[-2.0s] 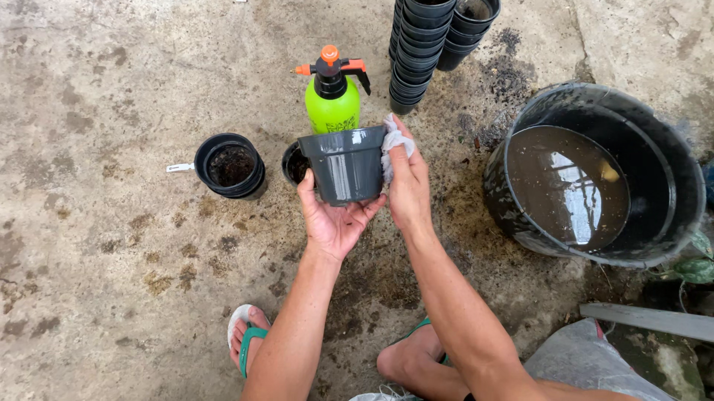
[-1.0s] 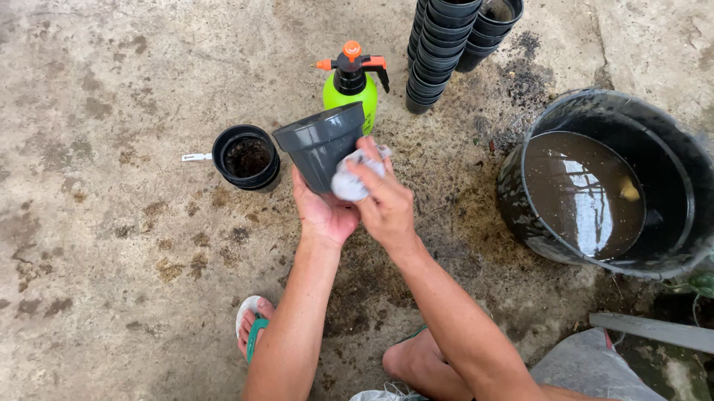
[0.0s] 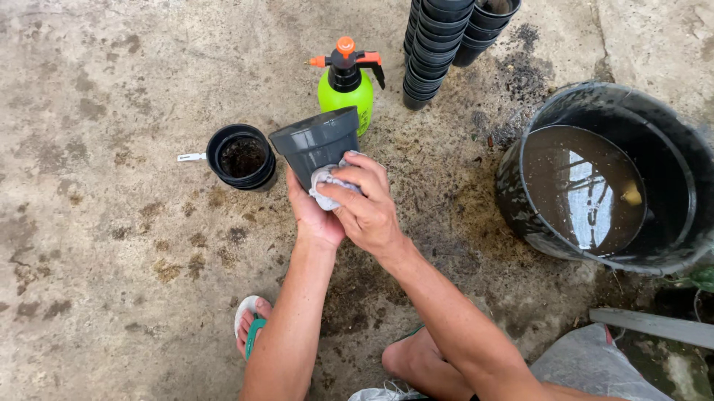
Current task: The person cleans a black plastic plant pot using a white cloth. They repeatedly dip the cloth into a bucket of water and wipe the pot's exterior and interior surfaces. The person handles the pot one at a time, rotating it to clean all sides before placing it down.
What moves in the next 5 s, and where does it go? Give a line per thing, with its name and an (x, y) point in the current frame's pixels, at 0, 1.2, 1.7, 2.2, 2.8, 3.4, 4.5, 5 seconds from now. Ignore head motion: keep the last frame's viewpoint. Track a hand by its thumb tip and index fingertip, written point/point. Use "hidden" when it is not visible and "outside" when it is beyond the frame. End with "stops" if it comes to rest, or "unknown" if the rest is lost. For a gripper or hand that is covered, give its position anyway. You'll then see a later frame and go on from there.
black plastic plant pot: (316, 147) (347, 165) (334, 158) (312, 151) (329, 144) (334, 140) (335, 136) (324, 137)
white cleaning cloth: (332, 184) (408, 143) (383, 148) (332, 177) (394, 147) (381, 149) (370, 161) (381, 160)
left hand: (287, 160)/(325, 149) (323, 163)/(377, 165) (303, 160)/(349, 151) (276, 165)/(321, 145) (301, 158)/(353, 153) (331, 158)/(318, 152) (304, 157)/(338, 145) (294, 157)/(334, 149)
right hand: (329, 200)/(320, 189) (421, 139)/(411, 116) (380, 156)/(382, 133) (341, 196)/(326, 184) (390, 157)/(389, 136) (371, 160)/(374, 141) (362, 182)/(358, 172) (377, 173)/(370, 166)

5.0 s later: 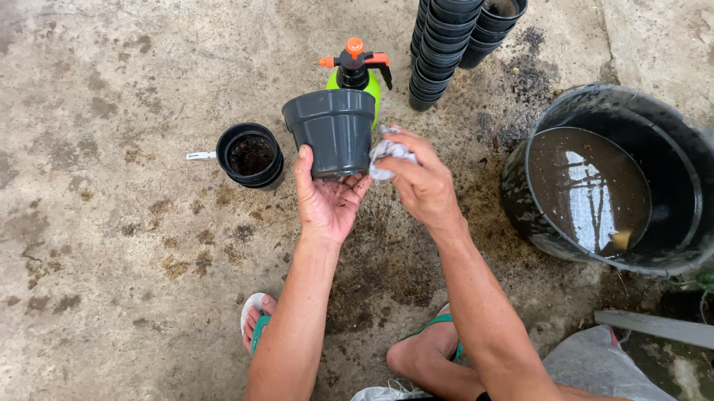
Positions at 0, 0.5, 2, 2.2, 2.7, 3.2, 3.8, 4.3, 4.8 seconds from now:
black plastic plant pot: (331, 133) (341, 134) (329, 131) (322, 131) (323, 130) (337, 129) (345, 147) (358, 155) (357, 153)
white cleaning cloth: (388, 156) (401, 149) (373, 166) (383, 156) (396, 151) (397, 163) (413, 155) (426, 142) (502, 123)
left hand: (302, 152)/(341, 145) (303, 152)/(348, 137) (292, 154)/(347, 136) (287, 153)/(348, 138) (280, 152)/(350, 131) (298, 156)/(356, 141) (304, 165)/(365, 145) (322, 165)/(372, 151) (319, 167)/(377, 150)
right hand: (384, 169)/(377, 162) (394, 157)/(388, 149) (369, 180)/(366, 175) (384, 167)/(372, 165) (388, 160)/(386, 153) (396, 166)/(385, 156) (397, 150)/(396, 140) (408, 140)/(419, 129) (516, 96)/(517, 97)

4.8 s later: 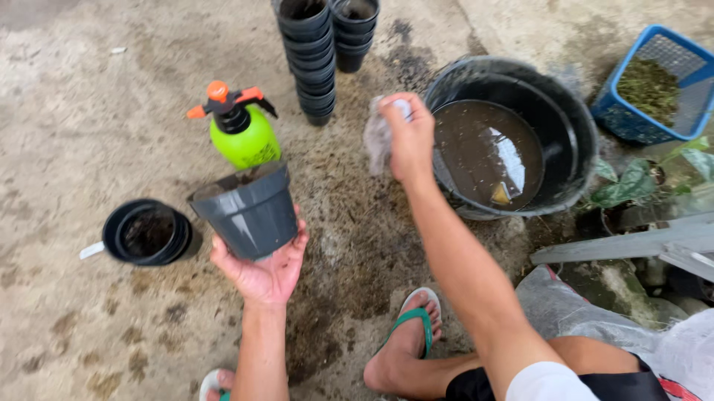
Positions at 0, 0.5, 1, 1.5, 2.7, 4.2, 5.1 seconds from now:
black plastic plant pot: (248, 211) (308, 200) (319, 189) (293, 196) (255, 221) (223, 209) (246, 213)
white cleaning cloth: (382, 131) (430, 151) (447, 157) (468, 136) (294, 170) (284, 211) (295, 195)
left hand: (209, 242)/(270, 198) (270, 211)/(321, 196) (278, 200)/(327, 188) (244, 214)/(302, 197) (220, 250)/(264, 212) (212, 238)/(234, 205) (209, 248)/(263, 206)
right hand: (383, 104)/(385, 104) (434, 159)/(427, 145) (446, 167)/(441, 156) (471, 102)/(470, 111) (292, 169)/(293, 147) (277, 212)/(271, 198) (286, 188)/(279, 174)

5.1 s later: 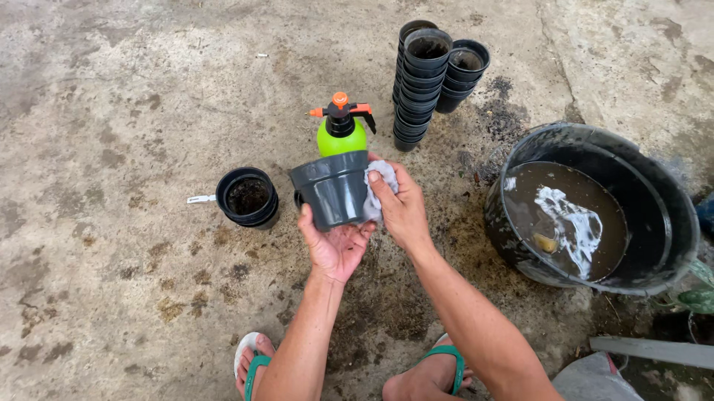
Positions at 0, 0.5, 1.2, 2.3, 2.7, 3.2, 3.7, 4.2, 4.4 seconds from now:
black plastic plant pot: (334, 189) (331, 197) (321, 190) (333, 196) (326, 196) (319, 194) (329, 194) stops
white cleaning cloth: (378, 187) (360, 185) (362, 196) (380, 190) (372, 182) (340, 229) (366, 200) (348, 233) (356, 222)
left hand: (299, 207)/(347, 190) (303, 208)/(347, 190) (293, 206)/(326, 187) (292, 201)/(326, 181) (304, 197)/(305, 181) (304, 199)/(293, 187) (321, 196)/(301, 181) (315, 195)/(304, 181) (322, 194)/(307, 183)
right hand: (374, 178)/(370, 166) (357, 191)/(359, 169) (355, 200)/(359, 181) (373, 195)/(381, 177) (368, 201)/(363, 175) (339, 230)/(338, 218) (369, 206)/(368, 186) (358, 225)/(350, 213) (362, 233)/(356, 216)

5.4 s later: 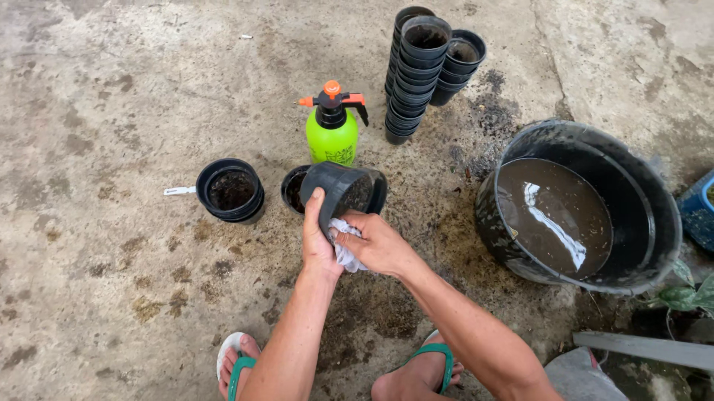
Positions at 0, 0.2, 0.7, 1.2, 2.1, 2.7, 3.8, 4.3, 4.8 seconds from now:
black plastic plant pot: (338, 197) (349, 201) (354, 202) (354, 201) (359, 200) (356, 205) (309, 191) (316, 201) (309, 199)
white cleaning cloth: (346, 245) (361, 222) (372, 209) (378, 199) (533, 229) hidden (369, 222) (354, 187) (331, 233)
left hand: (318, 193)/(334, 186) (327, 194)/(353, 191) (335, 197)/(361, 188) (337, 192)/(345, 185) (320, 180)/(349, 180) (311, 183)/(354, 183) (260, 201)/(293, 177) (272, 201)/(305, 177) (259, 200)/(294, 180)
right hand: (335, 233)/(331, 231) (354, 201)/(345, 201) (372, 185)/(364, 180) (377, 178)/(370, 176) (527, 237)/(527, 223) (549, 186)/(552, 185) (359, 213)/(354, 204) (355, 209)/(346, 184) (336, 239)/(329, 226)

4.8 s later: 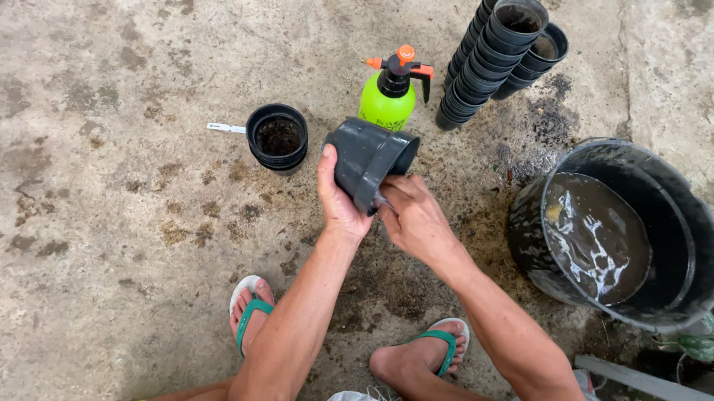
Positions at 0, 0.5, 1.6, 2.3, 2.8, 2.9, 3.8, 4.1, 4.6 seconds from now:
black plastic plant pot: (369, 162) (390, 169) (395, 177) (363, 151) (394, 165) (397, 167) (391, 159) (383, 157) (400, 181)
white cleaning cloth: (382, 200) hidden (394, 215) (513, 158) (505, 165) (505, 168) (449, 194) (448, 167) (445, 176)
left hand: (322, 150)/(356, 139) (348, 148)/(381, 145) (357, 158)/(385, 157) (308, 140)/(358, 125) (366, 143)/(396, 133) (367, 145)/(397, 137) (343, 159)/(358, 120) (345, 156)/(352, 119) (385, 179)/(382, 137)
right hand: (385, 208)/(382, 194) (396, 213)/(390, 204) (397, 192)/(386, 184) (531, 137)/(530, 131) (512, 137)/(523, 130) (516, 140)/(524, 132) (437, 169)/(440, 161) (455, 181)/(456, 150) (434, 189)/(433, 166)

